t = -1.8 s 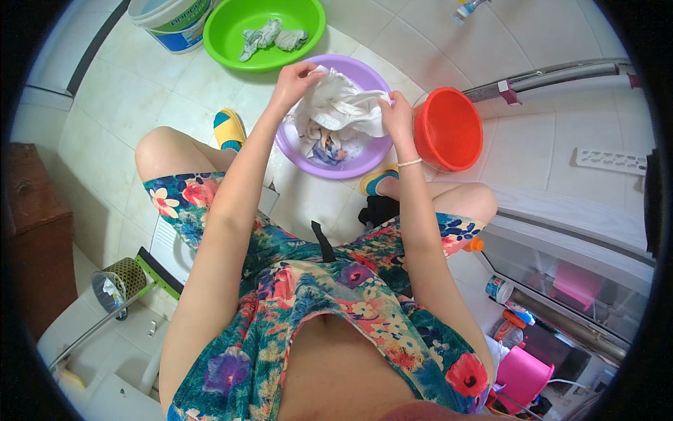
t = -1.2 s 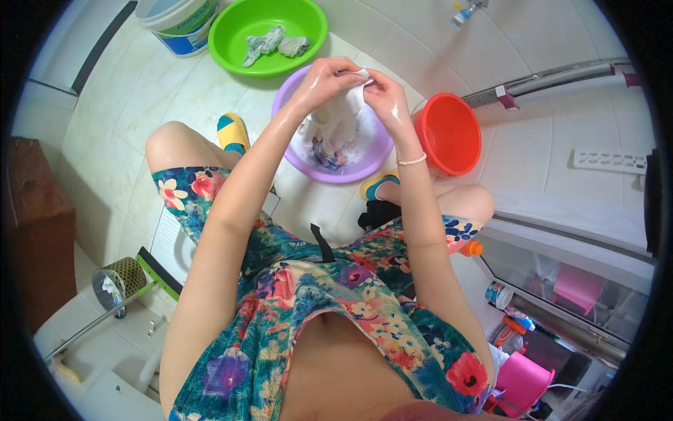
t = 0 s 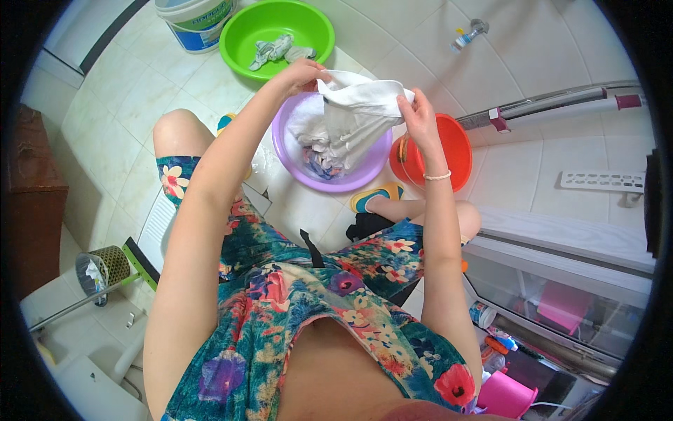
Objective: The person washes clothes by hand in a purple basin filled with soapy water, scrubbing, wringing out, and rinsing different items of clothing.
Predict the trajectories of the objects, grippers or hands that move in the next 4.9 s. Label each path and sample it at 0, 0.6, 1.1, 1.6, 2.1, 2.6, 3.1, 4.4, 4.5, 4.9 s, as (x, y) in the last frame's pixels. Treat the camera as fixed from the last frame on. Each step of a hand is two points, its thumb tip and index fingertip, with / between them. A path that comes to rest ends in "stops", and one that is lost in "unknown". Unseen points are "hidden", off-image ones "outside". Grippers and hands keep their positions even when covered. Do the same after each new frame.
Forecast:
white T-shirt: (350, 114) (362, 118) (329, 128) (326, 130) (363, 95) (381, 82) (366, 80) (325, 94) (326, 97) (326, 108)
left hand: (331, 79)/(330, 77) (343, 94)/(351, 89) (321, 94)/(328, 99) (325, 99)/(333, 106) (329, 63)/(338, 64) (324, 83)/(327, 86) (309, 42)/(309, 44) (345, 97)/(345, 104) (333, 94)/(340, 100) (314, 86)/(322, 89)
right hand: (399, 98)/(403, 104) (415, 86)/(405, 88) (336, 110)/(340, 114) (328, 103)/(332, 116) (387, 61)/(388, 55) (457, 25)/(457, 24) (464, 43)/(462, 43) (327, 50)/(330, 43) (325, 67)/(326, 62) (336, 136)/(343, 123)

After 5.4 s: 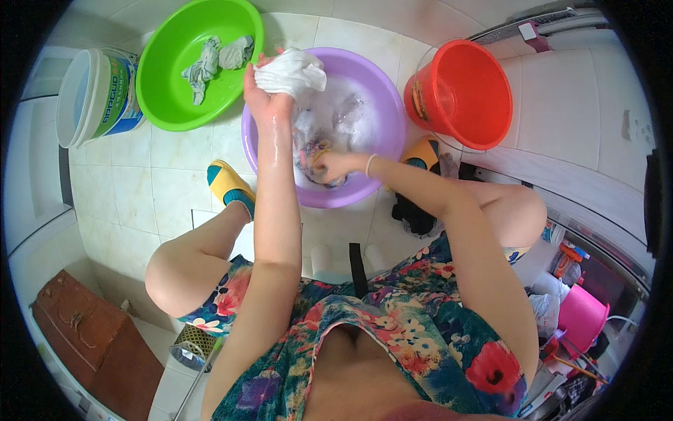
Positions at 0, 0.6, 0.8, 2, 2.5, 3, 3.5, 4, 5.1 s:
white T-shirt: (291, 74) (334, 107) (321, 119) (323, 123) (319, 112) (329, 118) (318, 112) (326, 106) (313, 113)
blue and yellow patterned garment: (321, 163) (343, 170) stops
left hand: (249, 67)/(256, 55) (311, 97)/(316, 91) (315, 123)/(315, 121) (327, 122)/(322, 129) (328, 108)/(342, 106) (330, 116)/(328, 117) (339, 108)/(347, 105) (333, 112)/(336, 111) (325, 111)/(336, 105)
right hand: (321, 177)/(321, 171) (363, 106)/(367, 92) (358, 122)/(364, 109) (365, 128)/(363, 120) (319, 138)/(325, 130) (361, 122)/(366, 114) (341, 116)/(346, 113) (367, 112)/(371, 101) (332, 124)/(335, 115)

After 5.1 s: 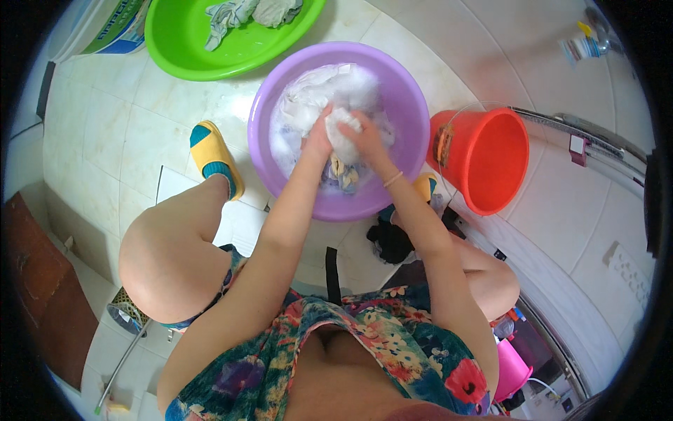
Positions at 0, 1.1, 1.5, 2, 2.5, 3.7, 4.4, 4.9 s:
white T-shirt: (324, 105) (323, 103) (318, 108) (321, 104) (328, 103) (312, 111) (342, 103) (327, 107)
left hand: (334, 107)/(345, 105) (337, 109)/(349, 107) (324, 121)/(320, 119) (336, 108)/(347, 107) (332, 122)/(321, 114) (308, 112)/(317, 109) (348, 114)/(345, 111) (344, 116)/(343, 113)
right hand: (344, 124)/(347, 115) (337, 136)/(344, 128) (351, 132)/(359, 118) (329, 140)/(334, 133) (361, 122)/(366, 108) (329, 120)/(329, 113) (376, 123)/(375, 114) (353, 126)/(362, 125)

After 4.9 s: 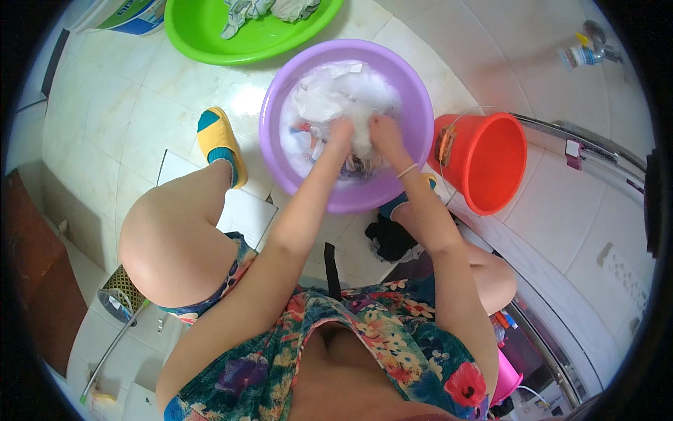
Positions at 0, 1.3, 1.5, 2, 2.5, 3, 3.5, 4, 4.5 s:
white T-shirt: (339, 105) (336, 109) (355, 110) (343, 116) (354, 117) (331, 108) (344, 128) (326, 111) (342, 124)
left hand: (354, 114)/(353, 113) (320, 109)/(315, 110) (332, 105)/(325, 109) (346, 99)/(347, 93) (324, 105)/(319, 115) (336, 103)/(331, 102) (319, 112)/(313, 118) (319, 100)/(331, 100) (304, 111)/(315, 107)
right hand: (362, 125)/(370, 126) (361, 104)/(365, 102) (378, 111)/(381, 106) (353, 107)/(361, 109) (371, 111)/(371, 107) (338, 122)/(349, 119) (359, 112)/(364, 106) (325, 126)/(333, 127) (351, 106)/(360, 96)

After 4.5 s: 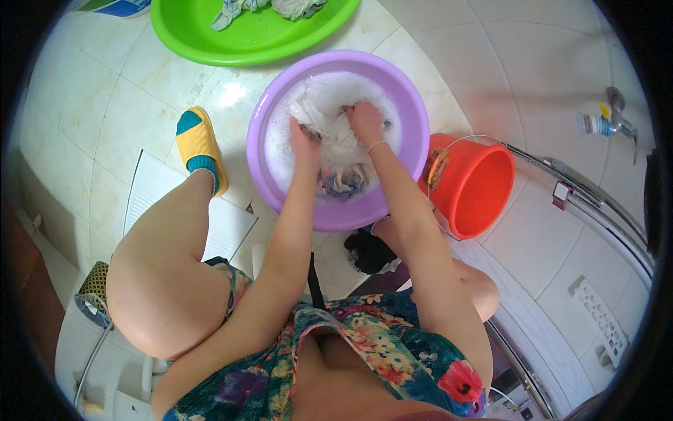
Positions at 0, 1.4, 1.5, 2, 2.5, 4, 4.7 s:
white T-shirt: (332, 132) (350, 148) (346, 145) (344, 128) (333, 139) (343, 136) (326, 121)
left hand: (294, 116)/(305, 111) (333, 107)/(323, 100) (363, 124)/(352, 112) (315, 106)/(300, 106) (316, 96)/(311, 93) (312, 94)/(323, 94) (307, 97)/(317, 96)
right hand: (343, 112)/(353, 102) (378, 153)/(372, 133) (369, 125)/(361, 101) (364, 90)/(363, 88) (340, 104)/(340, 98) (342, 94)/(348, 99) (308, 139)/(314, 138)

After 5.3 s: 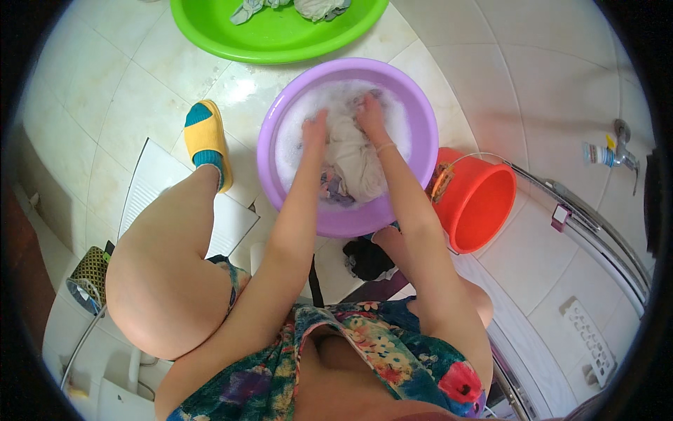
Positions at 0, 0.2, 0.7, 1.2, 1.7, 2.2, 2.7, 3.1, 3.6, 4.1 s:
white T-shirt: (349, 147) (342, 140) (341, 151) (333, 132) (346, 149) (349, 159) (344, 155) (350, 152) (342, 141) (337, 130)
left hand: (323, 110)/(316, 117) (323, 98)/(341, 98) (317, 111)/(310, 118) (324, 107)/(336, 109) (325, 120)/(306, 124) (330, 109)/(340, 110) (318, 120)/(312, 121) (343, 115)/(351, 113) (303, 107)/(312, 108) (316, 116)/(327, 122)
right hand: (357, 106)/(358, 101) (330, 136)/(333, 134) (338, 108)/(347, 112) (318, 148)/(330, 149) (349, 106)/(354, 108) (340, 122)/(340, 125) (339, 108)/(345, 104) (342, 111)/(348, 113) (346, 94)/(355, 89) (317, 135)/(322, 136)

